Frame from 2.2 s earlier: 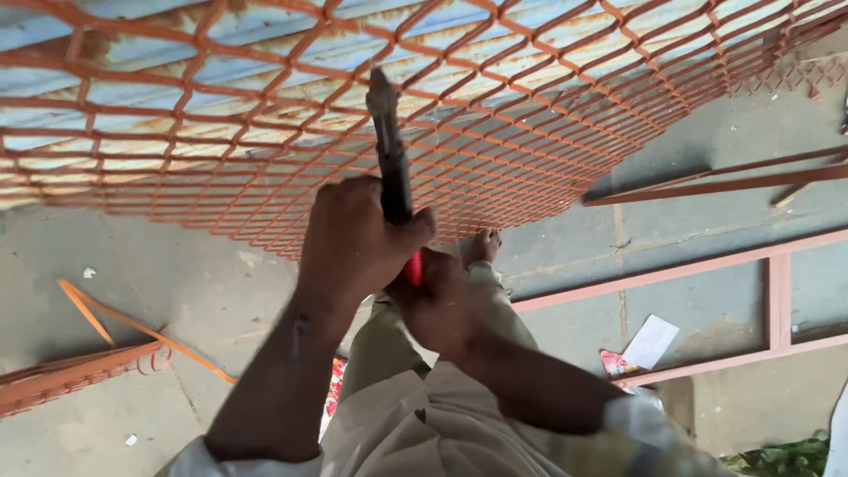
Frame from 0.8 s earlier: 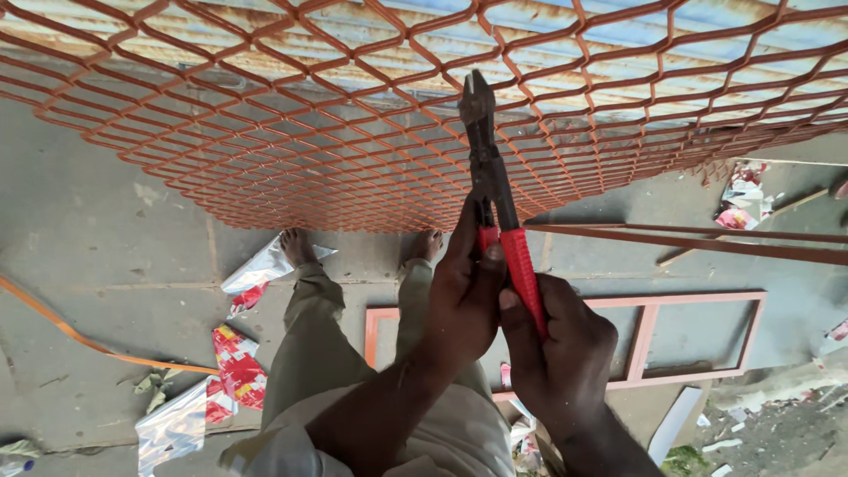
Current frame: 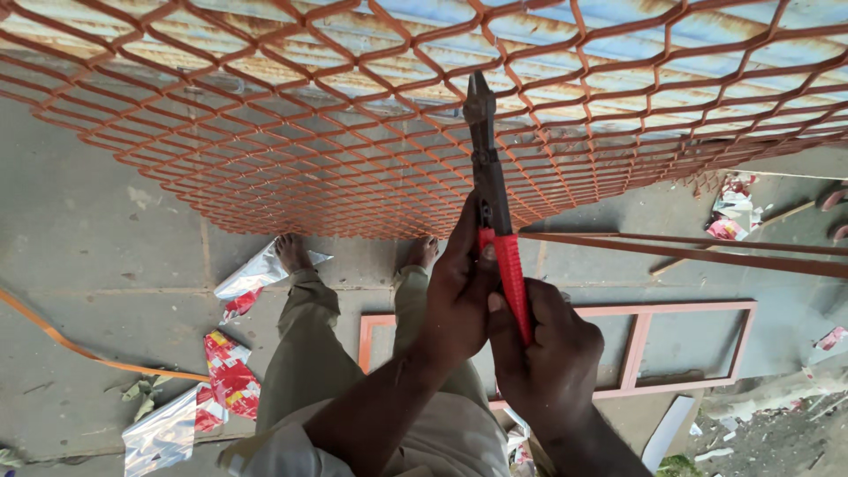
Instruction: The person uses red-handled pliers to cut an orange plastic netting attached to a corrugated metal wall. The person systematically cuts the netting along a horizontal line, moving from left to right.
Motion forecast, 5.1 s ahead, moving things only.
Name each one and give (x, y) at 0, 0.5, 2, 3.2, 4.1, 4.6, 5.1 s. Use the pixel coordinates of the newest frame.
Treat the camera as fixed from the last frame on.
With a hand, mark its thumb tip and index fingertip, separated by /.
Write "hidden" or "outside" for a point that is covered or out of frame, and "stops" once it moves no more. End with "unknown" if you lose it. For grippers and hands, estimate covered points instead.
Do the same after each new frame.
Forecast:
red-handled cutting pliers: (493, 205) (465, 206) (446, 197) (459, 193) (456, 193) (456, 192) (460, 186)
left hand: (495, 249)/(478, 192) (474, 248)/(473, 183) (464, 239)/(465, 179) (465, 223)/(482, 184) (489, 226)/(471, 161) (488, 224)/(474, 157) (493, 221)/(488, 195)
right hand: (495, 299)/(512, 287) (456, 301)/(473, 280) (437, 310)/(471, 277) (438, 311)/(468, 279) (440, 316)/(470, 285) (440, 315)/(469, 283) (468, 313)/(483, 225)

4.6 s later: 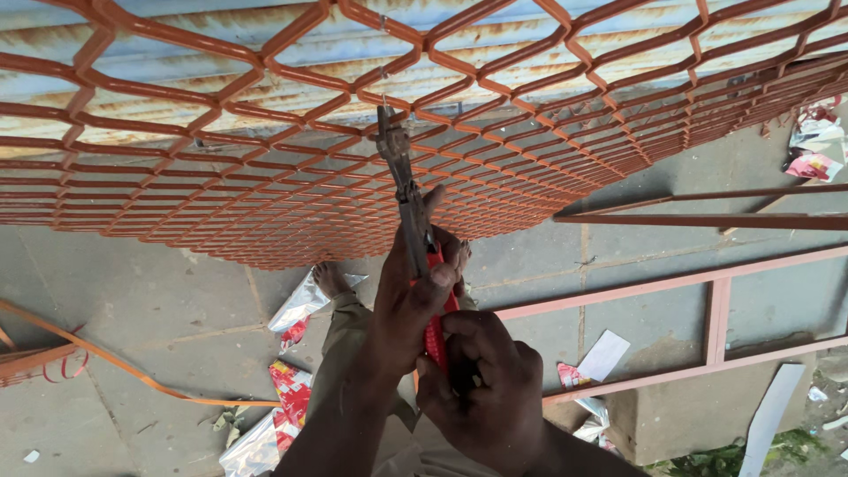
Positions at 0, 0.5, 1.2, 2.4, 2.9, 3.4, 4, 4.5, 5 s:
red-handled cutting pliers: (417, 236) (420, 229) (437, 222) (420, 235) (421, 238) (417, 236) (411, 238) (406, 240) (442, 287)
left hand: (448, 270)/(436, 191) (462, 259)/(455, 231) (464, 240)/(470, 233) (418, 253)/(420, 227) (419, 250)/(421, 228) (416, 248)/(423, 231) (457, 266)/(405, 270) (445, 265)/(417, 266) (441, 303)/(457, 290)
right hand: (424, 365)/(447, 329) (444, 367)/(457, 261) (471, 320)/(482, 266) (447, 318)/(461, 346) (446, 320)/(456, 348) (441, 329)/(445, 346) (428, 358)/(397, 311) (408, 336)/(410, 315) (464, 388)/(483, 392)

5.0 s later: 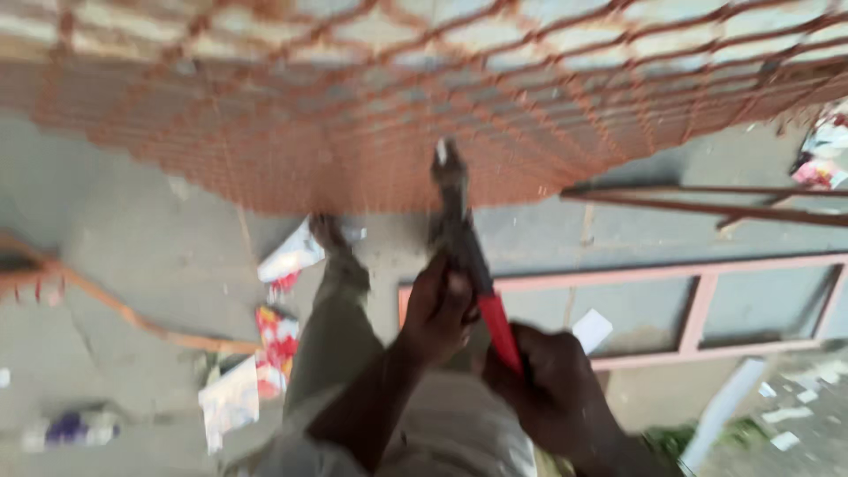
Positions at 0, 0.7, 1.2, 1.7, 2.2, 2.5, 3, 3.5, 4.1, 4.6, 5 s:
red-handled cutting pliers: (466, 254) (477, 215) (472, 205) (438, 208) (444, 210) (453, 209) (442, 206) (439, 202) stops
left hand: (465, 272)/(481, 260) (464, 228)/(488, 229) (457, 210)/(484, 220) (455, 234)/(448, 185) (468, 240)/(466, 175) (460, 230)/(475, 193) (454, 216)/(461, 194) (456, 210)/(468, 187) (459, 218)/(456, 191) (482, 197)/(462, 178) (463, 203)/(468, 162)
right hand: (481, 361)/(500, 367) (483, 305)/(495, 327) (470, 298)/(484, 320) (427, 311)/(438, 297) (428, 322)/(447, 303) (485, 266)/(476, 248) (465, 256)/(447, 249) (463, 255)/(444, 252) (463, 271)/(449, 228) (442, 315)/(447, 251) (454, 280)/(471, 229)

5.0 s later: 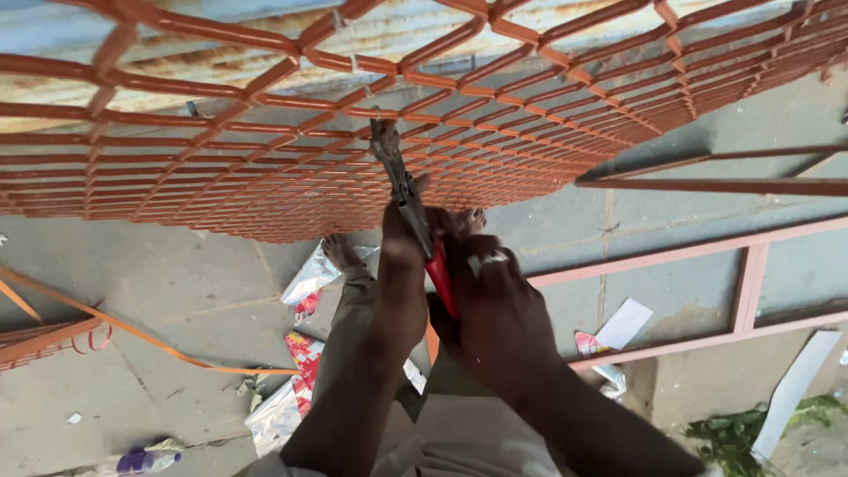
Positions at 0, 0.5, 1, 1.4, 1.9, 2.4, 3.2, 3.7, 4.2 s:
red-handled cutting pliers: (416, 223) (419, 220) (436, 284) (431, 261) (420, 226) (412, 223) (415, 247) (413, 246) (410, 236)
left hand: (426, 235)/(438, 180) (430, 315)/(442, 279) (428, 300)/(435, 283) (420, 287)/(412, 242) (411, 255)/(401, 210) (418, 237)/(419, 231) (412, 237)/(414, 258) (393, 233)/(416, 252) (389, 227)/(410, 245)
right hand: (441, 304)/(452, 249) (443, 350)/(446, 301) (448, 347)/(450, 338) (445, 303)/(444, 294) (435, 269)/(431, 255) (429, 269)/(407, 269) (440, 345)/(413, 285) (452, 345)/(421, 287) (452, 339)/(412, 272)

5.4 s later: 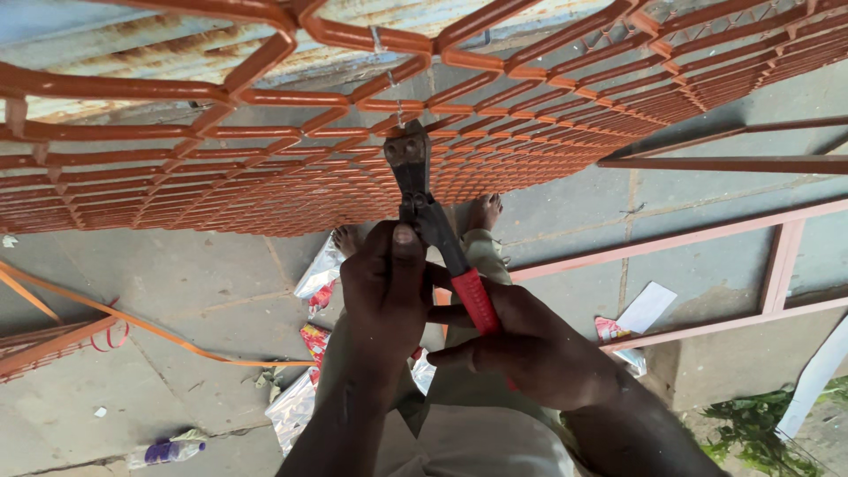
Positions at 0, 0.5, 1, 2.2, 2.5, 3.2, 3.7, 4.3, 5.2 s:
red-handled cutting pliers: (431, 238) (429, 238) (425, 241) (422, 237) (409, 239) (444, 281) (473, 248) (461, 231) (444, 231)
left hand: (406, 228)/(434, 244) (405, 229)/(434, 245) (453, 236)/(416, 245) (447, 225)/(401, 252) (438, 233)/(416, 251) (432, 301)/(451, 257) (466, 268)/(476, 222) (447, 253)/(448, 206) (431, 250)/(448, 205)
right hand: (481, 361)/(426, 282) (482, 362)/(423, 277) (471, 368)/(423, 285) (412, 341)/(401, 322) (382, 318)/(393, 309) (436, 374)/(449, 352) (484, 316)/(479, 282) (472, 305)/(474, 263) (442, 307)/(446, 260)

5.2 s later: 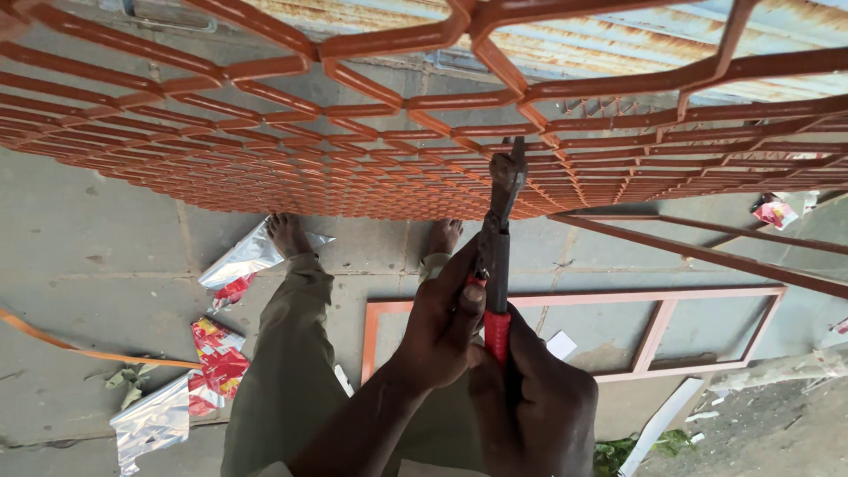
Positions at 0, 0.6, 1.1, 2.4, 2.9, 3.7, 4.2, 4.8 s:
red-handled cutting pliers: (496, 265) (492, 260) (481, 254) (493, 282) (451, 295) (454, 255) (457, 259) (466, 262)
left hand: (480, 284)/(494, 234) (475, 279)/(497, 235) (503, 254)/(469, 229) (483, 366)/(488, 320) (442, 342)/(439, 299) (438, 310)/(440, 279) (447, 297)/(445, 296) (453, 299)/(450, 301)
right hand: (482, 356)/(495, 299) (478, 345)/(484, 306) (451, 370)/(493, 304) (516, 412)/(519, 402) (474, 394)/(470, 390) (474, 345)/(463, 338) (480, 354)/(472, 349) (482, 348)/(482, 365)

